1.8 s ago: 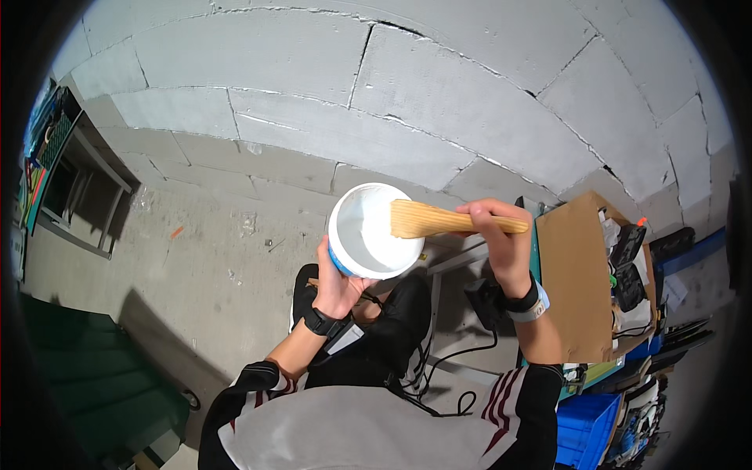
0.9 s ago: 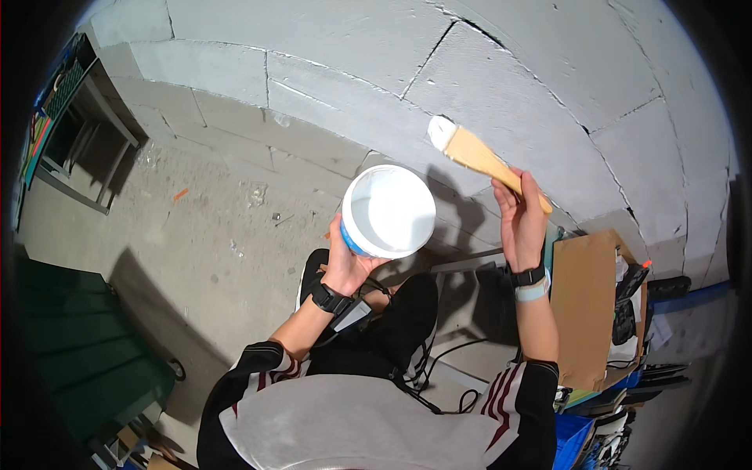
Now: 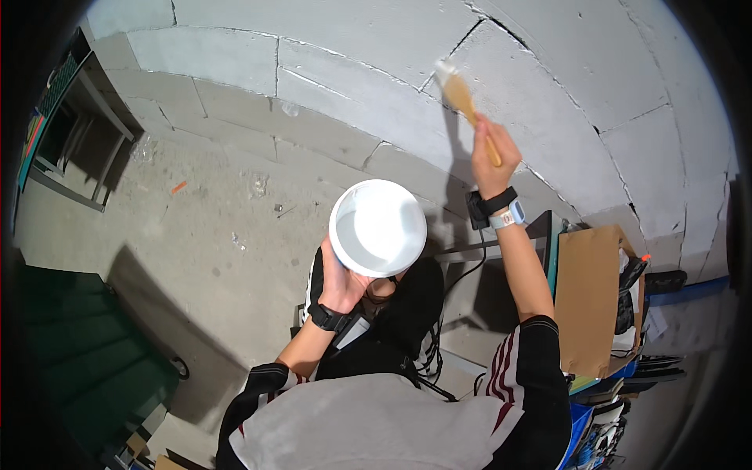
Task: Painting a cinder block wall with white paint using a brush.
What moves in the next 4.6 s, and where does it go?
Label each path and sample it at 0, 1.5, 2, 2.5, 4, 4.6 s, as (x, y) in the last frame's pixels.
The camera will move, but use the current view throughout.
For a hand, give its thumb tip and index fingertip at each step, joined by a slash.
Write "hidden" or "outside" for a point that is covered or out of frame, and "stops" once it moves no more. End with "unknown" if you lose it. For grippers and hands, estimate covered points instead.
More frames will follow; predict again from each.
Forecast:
white paint tub with blue label: (377, 229) (369, 240) (368, 241) (365, 245) (356, 249) (361, 256)
wooden paintbrush: (468, 109) (507, 92) (505, 88) (486, 92) (502, 87) (511, 138)
left hand: (326, 224)/(365, 217) (325, 237)/(354, 225) (325, 242)/(354, 231) (322, 245)/(351, 233) (318, 254)/(341, 242) (321, 258)/(346, 247)
right hand: (485, 125)/(482, 115) (504, 121)/(508, 106) (499, 124)/(492, 103) (486, 133)/(472, 113) (488, 128)/(484, 112) (521, 152)/(520, 146)

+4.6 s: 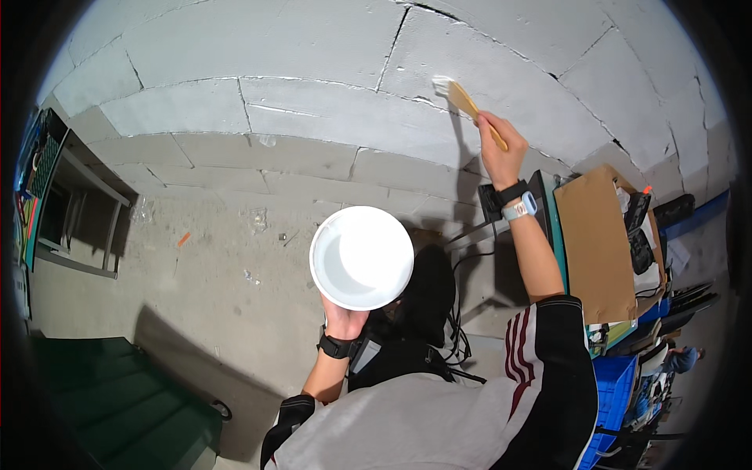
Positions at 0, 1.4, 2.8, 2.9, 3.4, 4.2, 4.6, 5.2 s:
white paint tub with blue label: (362, 258) (368, 267) (455, 242) (454, 240) (461, 218) (464, 208) (440, 207) (445, 211)
wooden paintbrush: (471, 109) (464, 148) (507, 238) (510, 237) (539, 216) (549, 182) (549, 187) (555, 186)
left hand: (324, 269)/(346, 254) (348, 273)/(365, 263) (404, 223)/(429, 219) (403, 222)/(429, 217) (418, 215)/(442, 213) (431, 203)/(449, 205) (412, 204)/(430, 205) (418, 205)/(433, 210)
right hand: (484, 119)/(483, 114) (465, 162)/(464, 154) (521, 220)/(513, 228) (522, 219)/(516, 227) (572, 211)/(554, 214) (561, 210)/(554, 201) (556, 203)/(546, 194) (560, 200)/(553, 191)

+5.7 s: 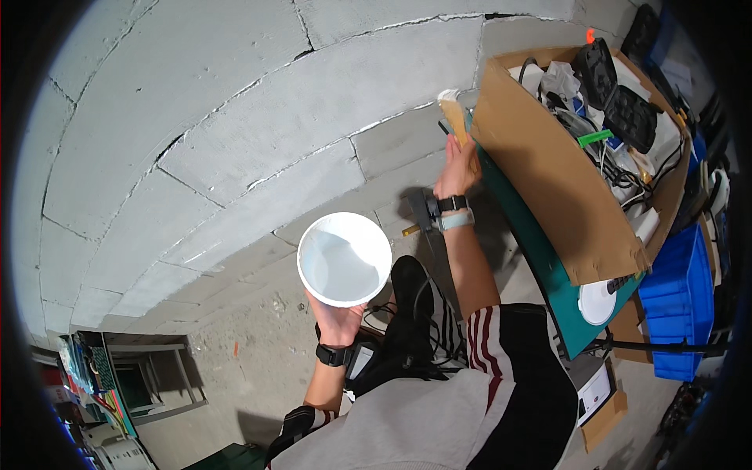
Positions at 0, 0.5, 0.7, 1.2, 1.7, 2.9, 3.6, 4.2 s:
white paint tub with blue label: (344, 260) (348, 260) (350, 260) (351, 261) (356, 261) hidden (349, 277) (349, 273)
wooden paintbrush: (459, 127) (448, 132) (459, 132) (470, 124) (470, 123) (421, 141) (471, 130) (464, 118)
right hand: (473, 140)/(462, 132) (463, 142)/(455, 134) (471, 144)/(464, 137) (478, 136)/(474, 127) (482, 138)/(473, 129) (438, 149)/(430, 141) (478, 139)/(471, 133) (476, 130)/(471, 120)

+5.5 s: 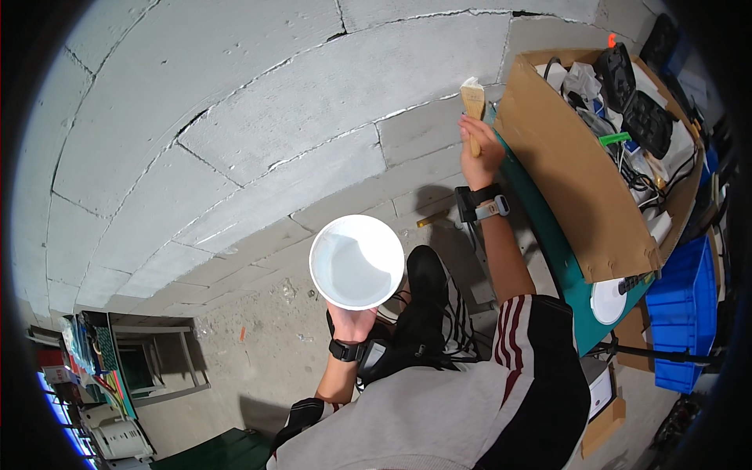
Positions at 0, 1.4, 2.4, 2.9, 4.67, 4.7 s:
white paint tub with blue label: (357, 262) (360, 264) (364, 264) (360, 270) (384, 317) (386, 317)
wooden paintbrush: (474, 114) (476, 117) (445, 125) (400, 147) (463, 305) (463, 304)
left hand: (329, 276)/(355, 260) (333, 278)/(360, 261) (334, 279)/(360, 263) (332, 286)/(358, 268) (344, 337)/(370, 309) (345, 337)/(370, 309)
right hand: (465, 130)/(462, 123) (479, 129)/(481, 109) (457, 142)/(454, 119) (418, 158)/(410, 137) (519, 318)/(488, 295) (518, 317)/(488, 295)

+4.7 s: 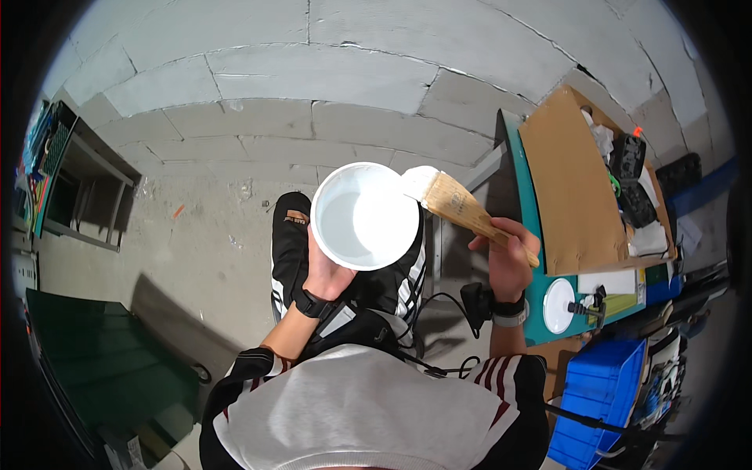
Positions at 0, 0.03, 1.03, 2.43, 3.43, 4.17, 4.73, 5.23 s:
white paint tub with blue label: (364, 216) (365, 217) (346, 206) (358, 187) (361, 143) (287, 206) (274, 228) (265, 221)
wooden paintbrush: (465, 214) (466, 213) (418, 162) (415, 156) (434, 92) (414, 91) (410, 91) (434, 96)
left hand: (316, 215)/(352, 205) (317, 214)/(352, 205) (303, 213)/(331, 205) (305, 195)/(341, 185) (315, 152)/(347, 149) (263, 213)/(287, 206) (262, 231)/(286, 225) (257, 223)/(282, 213)
right hand: (515, 241)/(489, 217) (515, 240)/(488, 216) (509, 158)/(442, 158) (475, 129)/(437, 150) (479, 116)/(452, 103) (426, 104)/(424, 95) (420, 106)/(422, 95) (445, 108)/(446, 101)

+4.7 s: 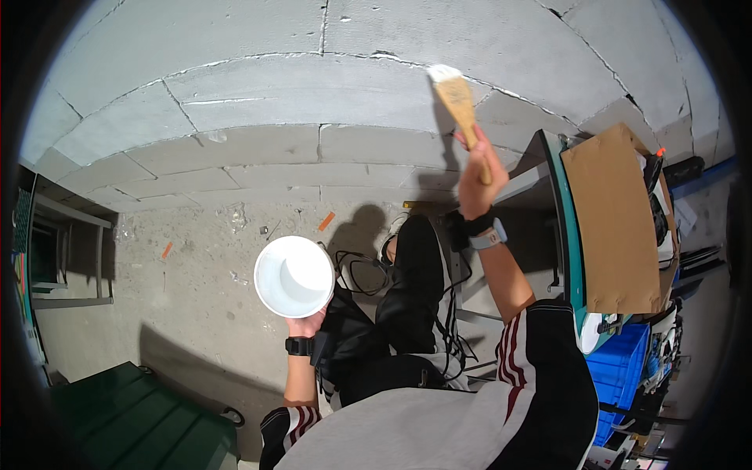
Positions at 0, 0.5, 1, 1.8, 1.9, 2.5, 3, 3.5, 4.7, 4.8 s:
wooden paintbrush: (464, 119) (488, 124) (428, 106) (464, 117) (444, 116) (500, 125) (391, 101) (438, 108) (451, 110) (452, 125)
right hand: (480, 142)/(477, 124) (504, 144)/(499, 129) (452, 126)/(441, 109) (475, 139)/(468, 124) (461, 137)/(454, 121) (512, 145)/(504, 129) (414, 123)/(403, 106) (463, 129)/(453, 114) (460, 136)/(457, 118) (461, 143)/(458, 127)

